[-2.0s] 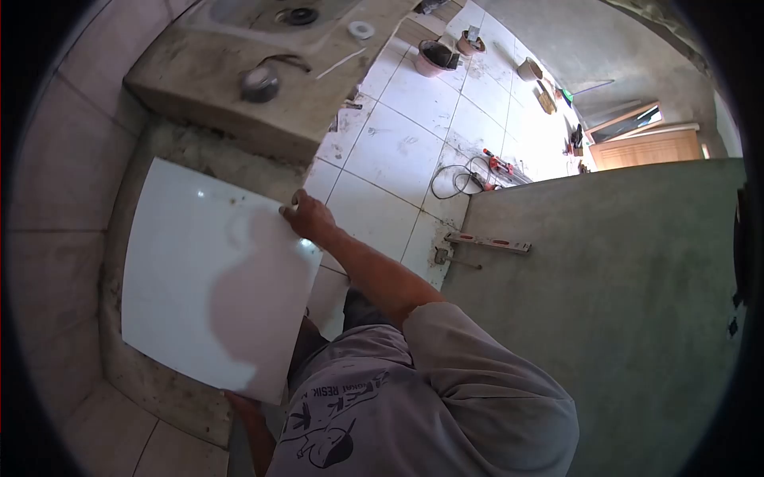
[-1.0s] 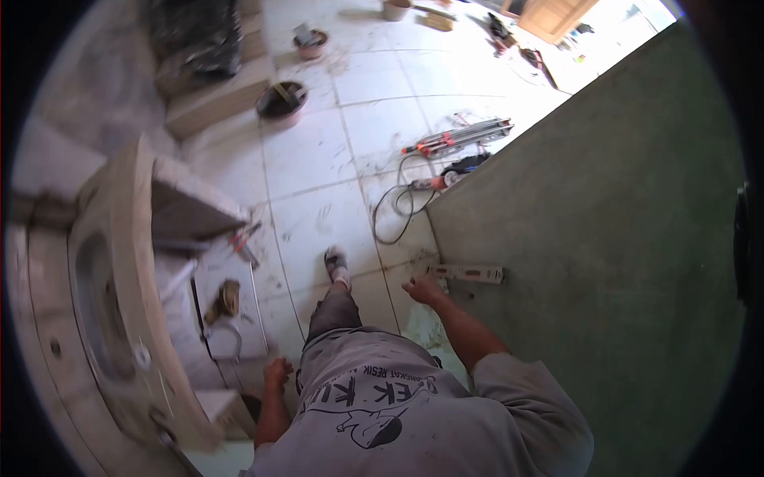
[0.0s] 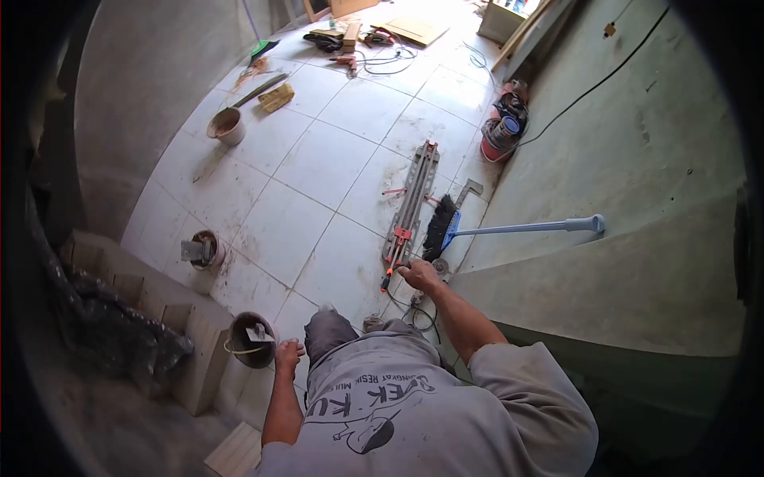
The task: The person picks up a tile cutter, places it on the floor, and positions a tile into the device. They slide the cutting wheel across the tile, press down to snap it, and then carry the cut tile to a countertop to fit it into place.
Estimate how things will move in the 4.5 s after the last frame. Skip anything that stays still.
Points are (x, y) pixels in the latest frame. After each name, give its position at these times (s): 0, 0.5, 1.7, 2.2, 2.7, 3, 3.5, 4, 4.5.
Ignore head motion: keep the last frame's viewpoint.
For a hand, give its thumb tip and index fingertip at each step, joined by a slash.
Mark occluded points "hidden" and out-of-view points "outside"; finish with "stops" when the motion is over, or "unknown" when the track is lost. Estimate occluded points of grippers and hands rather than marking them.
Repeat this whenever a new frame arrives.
manual tile cutter with red fittings: (412, 205) (412, 205) (412, 205) (412, 193) (393, 187) (377, 188) (334, 213) (316, 285) (324, 368)
left hand: (296, 339)/(299, 341) (281, 181)/(278, 185) (361, 143)/(363, 140) (368, 142)/(369, 139) (367, 141)/(366, 139) (360, 141)/(359, 141) (388, 131)/(389, 130) (382, 258)/(381, 265) (431, 299)/(428, 293)
right hand: (400, 269)/(408, 268) (411, 239)/(415, 249) (396, 196)/(407, 204) (414, 199)/(427, 200) (399, 192)/(410, 193) (386, 190)/(397, 191) (335, 211)/(346, 225) (275, 281)/(278, 299) (285, 352)/(280, 365)

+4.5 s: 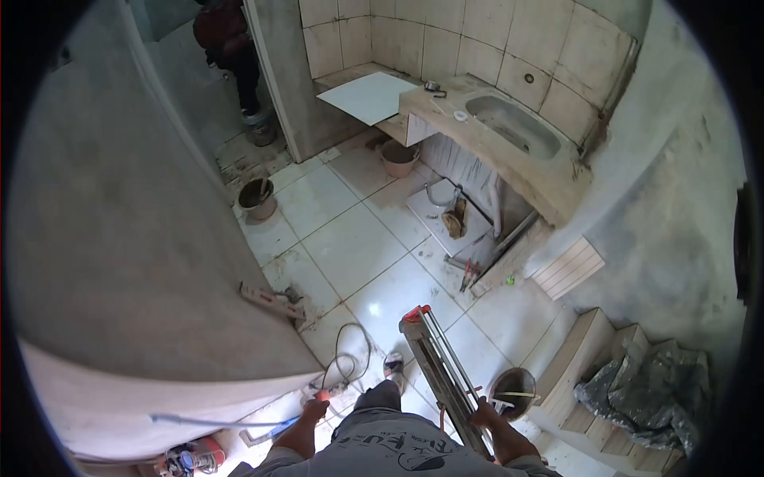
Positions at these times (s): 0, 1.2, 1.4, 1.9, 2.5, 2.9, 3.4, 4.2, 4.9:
manual tile cutter with red fittings: (448, 379) (406, 249) (378, 238) (341, 231) (338, 246) (349, 250) (350, 262) (347, 267) (350, 269)
left hand: (323, 403)/(323, 408) (342, 167)/(340, 174) (346, 151)/(345, 156) (341, 151)/(341, 154) (326, 160)/(328, 161) (329, 166)/(336, 166) (334, 171)/(338, 170) (338, 175)/(342, 175) (338, 177)/(342, 177)
right hand: (471, 420)/(484, 403) (408, 222)/(420, 230) (380, 204)/(398, 217) (338, 205)/(343, 222) (346, 227)/(342, 244) (353, 235)/(346, 248) (352, 246)/(345, 255) (349, 248)/(342, 256) (362, 237)/(365, 240)

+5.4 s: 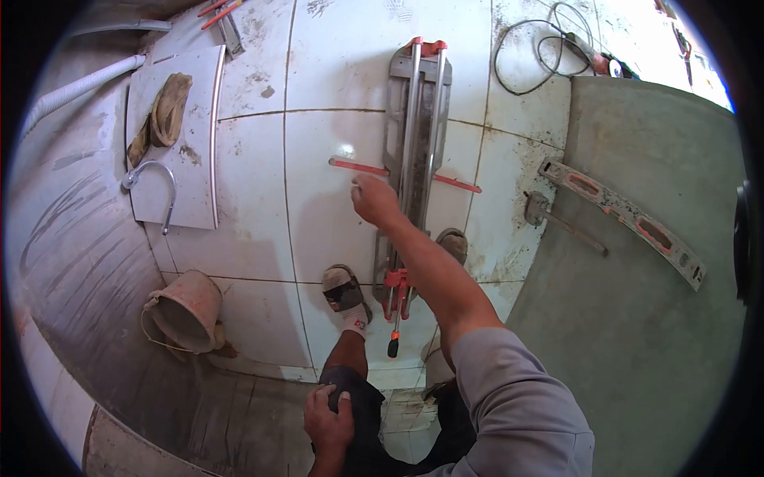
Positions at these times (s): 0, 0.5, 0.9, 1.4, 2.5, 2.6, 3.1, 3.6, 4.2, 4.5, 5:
right hand: (364, 190)/(365, 185) (472, 182)/(465, 186) (423, 183)/(427, 165) (348, 191)/(341, 167) (467, 212)/(475, 186) (462, 243)/(468, 216) (504, 388)/(502, 371) (531, 451)/(542, 417) outside/(494, 475) outside outside/(489, 475)

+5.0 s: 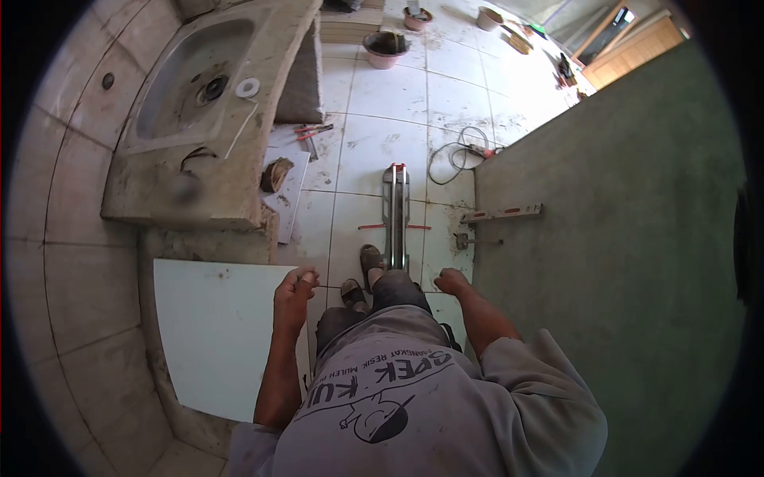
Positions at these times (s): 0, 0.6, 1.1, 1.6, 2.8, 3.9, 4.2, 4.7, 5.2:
large white square tile: (221, 336) (221, 336) (233, 339) (235, 343) (239, 340) (220, 332) (276, 249) (434, 285) (361, 289)
left hand: (309, 275)/(312, 270) (259, 334)/(259, 326) (264, 424)/(263, 426) (245, 431)/(249, 430) (263, 427)/(270, 410) (253, 456)/(250, 433) (250, 436)/(253, 407) (361, 320)/(369, 336) (304, 306)/(306, 320)
right hand: (437, 280)/(441, 279) (375, 249)/(377, 242) (293, 255)/(297, 250) (263, 272)/(275, 253) (248, 270)/(278, 263) (309, 281)/(328, 287) (484, 247)/(467, 253) (524, 320)/(517, 328) (437, 296)/(440, 308)

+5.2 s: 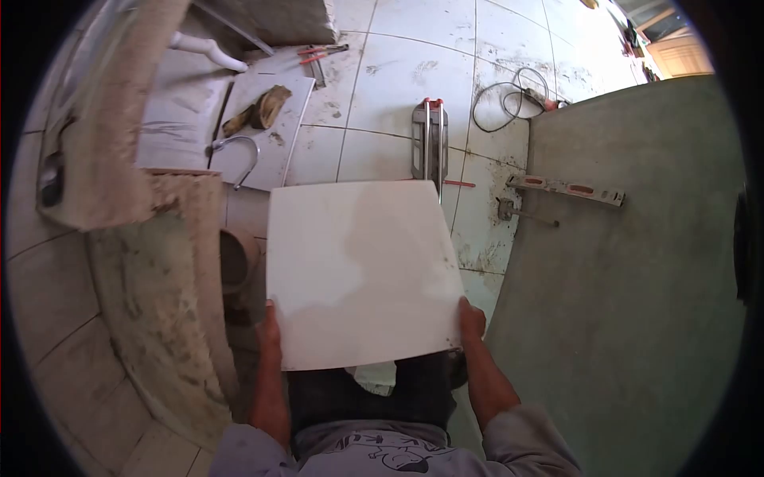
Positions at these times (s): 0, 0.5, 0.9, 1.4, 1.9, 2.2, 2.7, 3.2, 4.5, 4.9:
large white square tile: (361, 272) (341, 202) (354, 183) (363, 178) (364, 181) (366, 184) (368, 184) (373, 185) (387, 184) (389, 185)
manual tile cutter with red fittings: (431, 155) (431, 155) (431, 155) (431, 155) (431, 155) (431, 155) (437, 201) (433, 190) (430, 184) (430, 184)
left hand: (271, 302)/(279, 313) (260, 220)/(263, 232) (282, 189)/(282, 205) (293, 181)/(292, 197) (297, 184)/(296, 198) (299, 190)/(301, 202) (305, 202)/(308, 211) (309, 207)/(312, 217) (325, 201)/(325, 210) (332, 205)/(329, 211)
right hand: (465, 298)/(465, 312) (414, 234)/(411, 247) (415, 223)/(410, 231) (416, 221)/(415, 228) (405, 228)/(414, 232) (449, 203)/(455, 207) (443, 224)/(441, 231) (443, 217)/(441, 221) (446, 217)/(448, 223) (450, 215)/(452, 224)

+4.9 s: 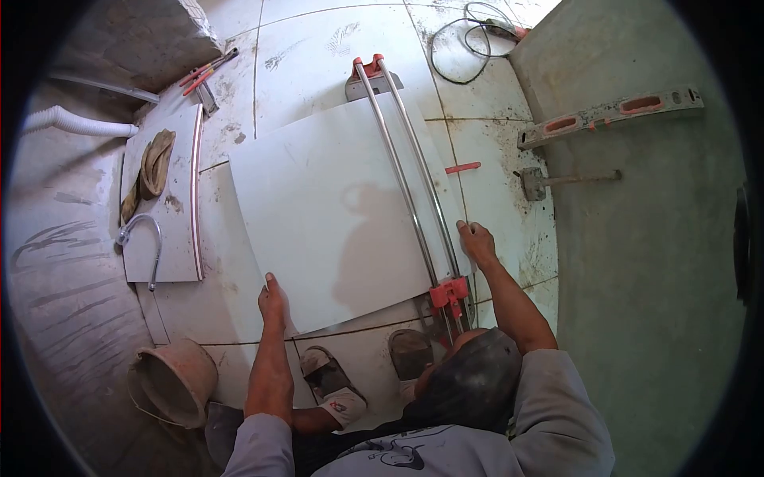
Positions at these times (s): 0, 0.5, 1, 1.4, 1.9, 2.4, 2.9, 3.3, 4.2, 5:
large white square tile: (346, 211) (365, 207) (370, 199) (372, 198) stops
left hand: (270, 275)/(276, 283) (287, 269)/(296, 280) (293, 264)/(302, 274) (295, 263)/(303, 274) (300, 263)/(301, 274) (305, 266)/(304, 272) (303, 261)/(305, 269) (302, 262)/(300, 270) (303, 264)/(303, 272) (304, 262)/(307, 272)
right hand: (461, 223)/(467, 235) (477, 224)/(482, 236) (481, 214)/(486, 227) stops

